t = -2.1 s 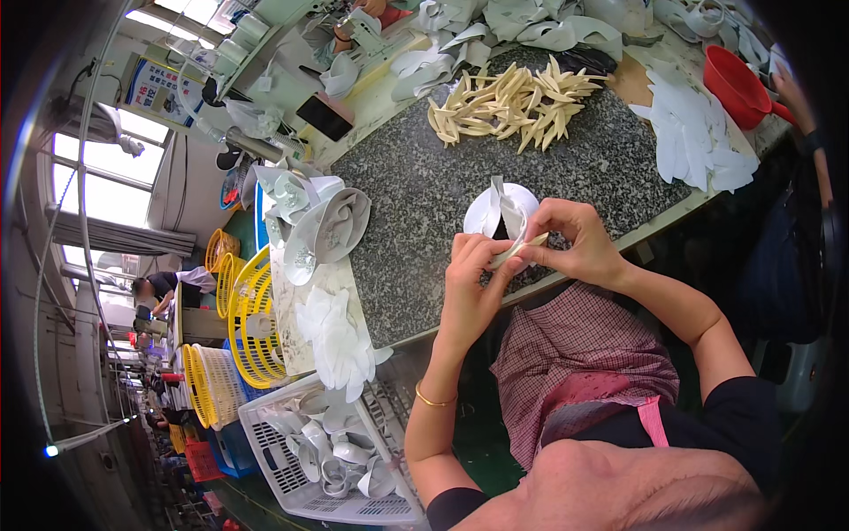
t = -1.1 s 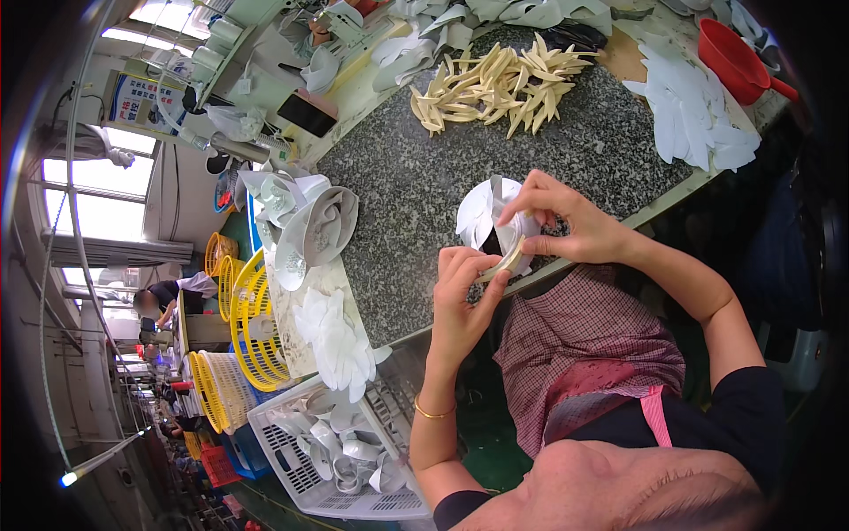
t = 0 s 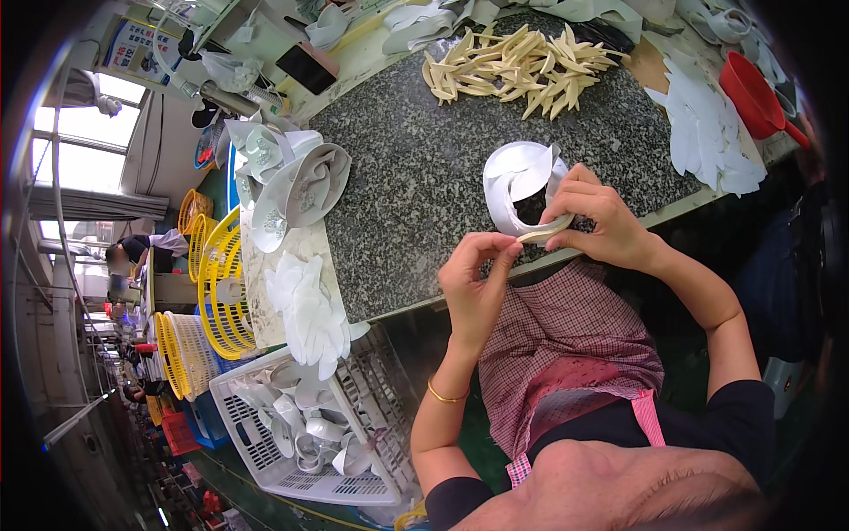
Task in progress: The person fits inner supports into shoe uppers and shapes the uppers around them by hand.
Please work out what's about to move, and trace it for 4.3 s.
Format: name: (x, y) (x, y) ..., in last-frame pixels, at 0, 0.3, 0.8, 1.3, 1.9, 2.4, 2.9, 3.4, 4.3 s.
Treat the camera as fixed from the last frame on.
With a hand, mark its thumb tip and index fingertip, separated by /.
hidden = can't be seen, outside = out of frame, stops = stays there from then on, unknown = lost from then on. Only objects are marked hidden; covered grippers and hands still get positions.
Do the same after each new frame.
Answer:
white shoe upper: (523, 190) (524, 189) (526, 185) (512, 198) (514, 243) (505, 266) (516, 265) (521, 280) (497, 293)
beige foam strip: (539, 235) (542, 235) (547, 235) (510, 169) (520, 283) (496, 327) (507, 305) (524, 344) (502, 365)
left hand: (513, 246)/(509, 240) (513, 239)/(509, 234) (517, 236)/(520, 229) (487, 225)/(494, 209) (511, 290)/(492, 249) (481, 326)/(473, 269) (497, 316)/(488, 273) (513, 333)/(473, 277) (488, 366)/(459, 294)
right hand: (551, 251)/(550, 224) (553, 253)/(554, 227) (563, 251)/(554, 227) (538, 176)/(520, 173) (563, 227)/(548, 188) (562, 239)/(560, 236) (536, 269)/(540, 264) (560, 240)/(565, 248) (534, 302)/(525, 289)

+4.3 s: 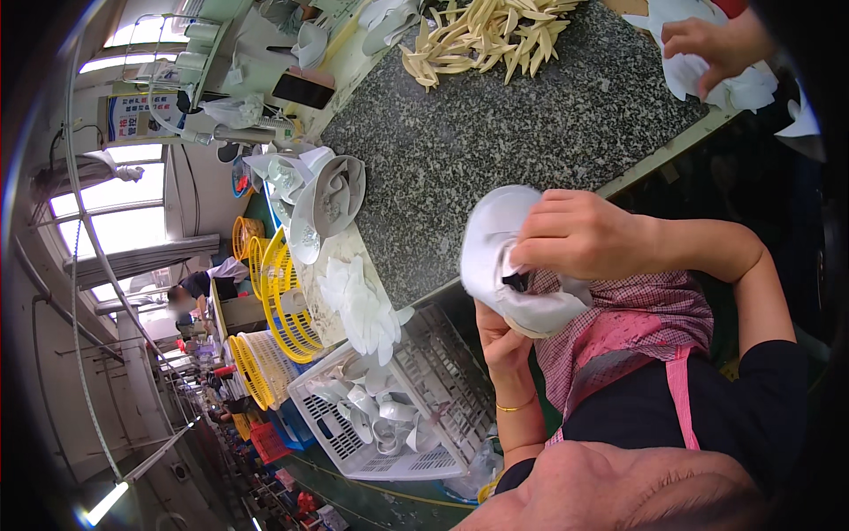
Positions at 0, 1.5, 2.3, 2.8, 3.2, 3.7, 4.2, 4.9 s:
white shoe upper: (511, 262) (522, 233) (485, 193) (489, 184) (457, 184) (447, 189) (470, 216) (495, 193)
beige foam strip: (525, 331) hidden hidden hidden (489, 180) (488, 190) hidden hidden
left hand: (518, 333)/(483, 267) (491, 244)/(480, 237) (460, 226)/(440, 210) (498, 199)/(462, 182) (477, 206)/(460, 187) (483, 216)/(463, 197) (524, 237)/(513, 209) (526, 237)/(516, 209)
right hand: (543, 265)/(527, 256) (529, 225)/(512, 207) (492, 157)/(469, 144) (455, 168)/(430, 156) (520, 205)/(514, 198) (527, 206)/(518, 199) (542, 196)/(526, 191) (557, 194)/(529, 182)

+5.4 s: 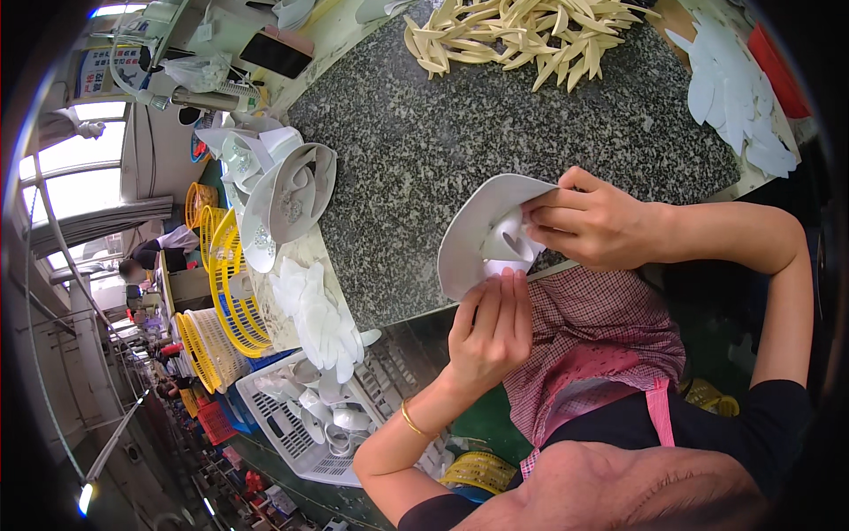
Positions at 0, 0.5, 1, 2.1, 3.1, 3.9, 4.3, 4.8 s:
white shoe upper: (491, 234) (490, 242) (485, 234) (456, 196) (488, 204) (493, 208) (469, 166) (484, 174)
beige foam strip: hidden hidden hidden (504, 205) (511, 224) (504, 230) hidden hidden
left hand: (510, 300)/(511, 275) (509, 278)/(507, 252) (506, 273)/(502, 266) (558, 344)/(551, 340) (521, 260)/(522, 241) (527, 265)/(528, 239) (504, 247)/(511, 232) (612, 244)/(614, 185)
right hand: (558, 241)/(541, 227) (559, 264)/(548, 254) (558, 258)/(545, 250) (541, 246)/(521, 239) (564, 229)/(551, 225) (559, 234)/(542, 229) (573, 224)/(546, 222) (731, 173)/(737, 154)

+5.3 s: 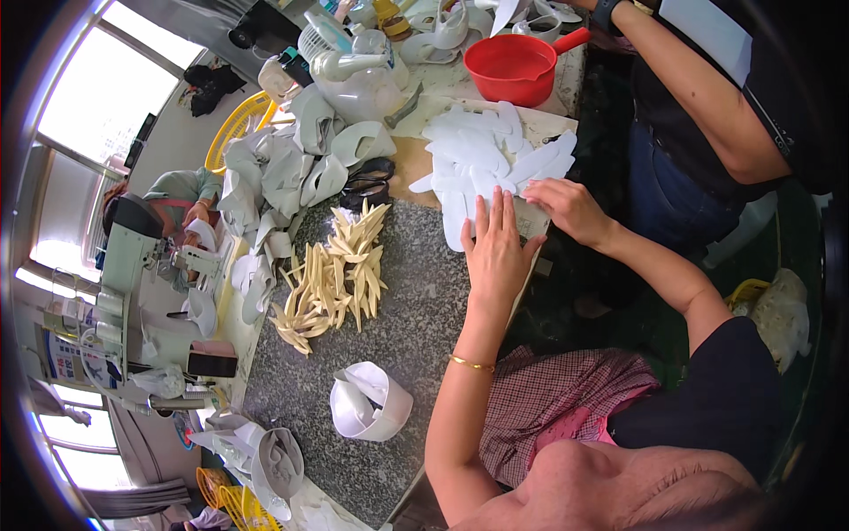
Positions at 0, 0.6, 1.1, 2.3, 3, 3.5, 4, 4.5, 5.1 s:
flat white oblong support piece: (540, 166) (525, 136) (509, 62) hidden hidden hidden hidden hidden (517, 60)
left hand: (541, 237)/(507, 194) (541, 225)/(514, 188) (387, 378)/(391, 373) (339, 518)/(355, 489) (365, 504)/(365, 483) (364, 504)/(365, 481) (361, 499)/(365, 475) (362, 489)/(368, 467) (361, 474)/(368, 459)
right hand: (536, 202)/(530, 193) (552, 100)/(549, 93) (531, 67)/(535, 65) (526, 72)/(531, 66) (517, 68)/(524, 62) (520, 69)/(526, 65) (519, 68)/(524, 64) (520, 72)/(525, 68) (518, 48)/(520, 46)

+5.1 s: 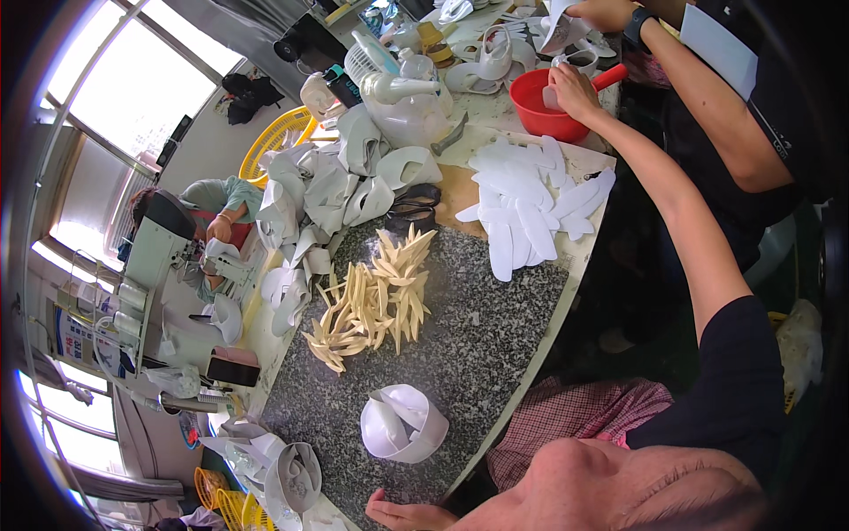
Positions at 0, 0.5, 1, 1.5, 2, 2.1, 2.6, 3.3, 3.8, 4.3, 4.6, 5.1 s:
flat white oblong support piece: (550, 97) (532, 93) (519, 86) (518, 102) (525, 118) (513, 120) (476, 226) (533, 363) (541, 370) (546, 380) (533, 370) (515, 357)
left hand: (383, 497)/(390, 483) (382, 494)/(389, 484) (384, 480)/(375, 478) (390, 473)/(384, 471) (388, 466)/(385, 466) (384, 477)/(384, 475) (472, 440)/(473, 433) (534, 383)/(539, 371) (547, 394)/(542, 379) (525, 436)/(526, 416) (358, 453)/(366, 448) (396, 442)/(387, 441)
right hand: (551, 85)/(554, 83) (532, 74)/(537, 71) (517, 58)/(523, 53) (514, 76)/(520, 70) (515, 87)/(521, 83) (510, 84)/(517, 83) (492, 186)/(495, 185) (575, 393)/(571, 391) (564, 370)/(549, 364) (566, 383)/(553, 379) (552, 373)/(538, 370) (536, 359)/(520, 354)

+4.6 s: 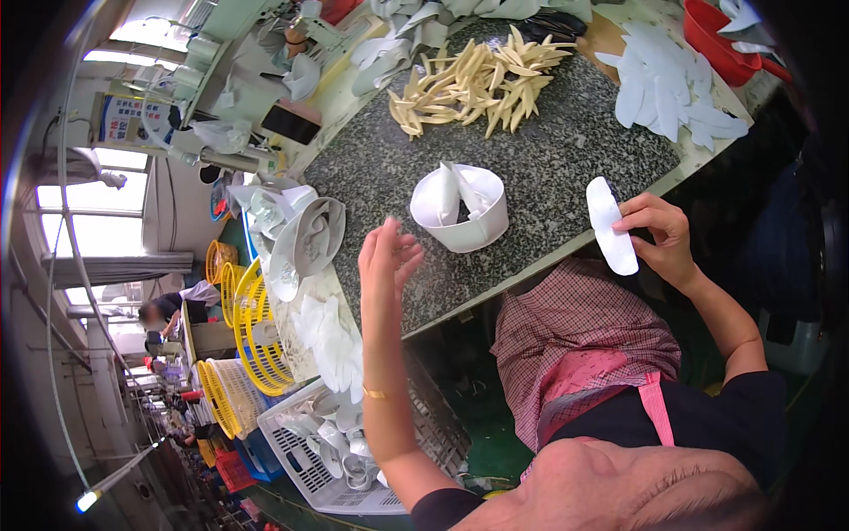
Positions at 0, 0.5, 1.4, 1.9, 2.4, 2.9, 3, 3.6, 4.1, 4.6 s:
white shoe upper: (459, 207) (468, 209) (481, 234) (480, 231) (459, 228) (469, 229) (478, 233) (482, 240) stops
beige foam strip: hidden (477, 234) (484, 254) (485, 249) hidden hidden hidden (486, 258) (479, 265) (482, 259)
flat white oblong support piece: (612, 226) (602, 202) (582, 198) (582, 192) (582, 192) (582, 192) (582, 192) (588, 199) (598, 207) (606, 227)
left hand: (395, 223)/(403, 225) (445, 221)/(435, 218) (459, 251)/(450, 251) (456, 249)/(444, 243) (445, 248)/(433, 239) (464, 255)/(443, 233) (466, 261)/(446, 237) (463, 269)/(446, 248) stops
right hand: (622, 244)/(616, 228) (615, 220)/(608, 201) (600, 211)/(594, 196) (537, 257)/(515, 243) (504, 263)/(490, 249) (497, 250)/(488, 234) (506, 257)/(497, 245) (617, 231)/(600, 213) (619, 222)/(611, 215) (623, 239)/(620, 233)

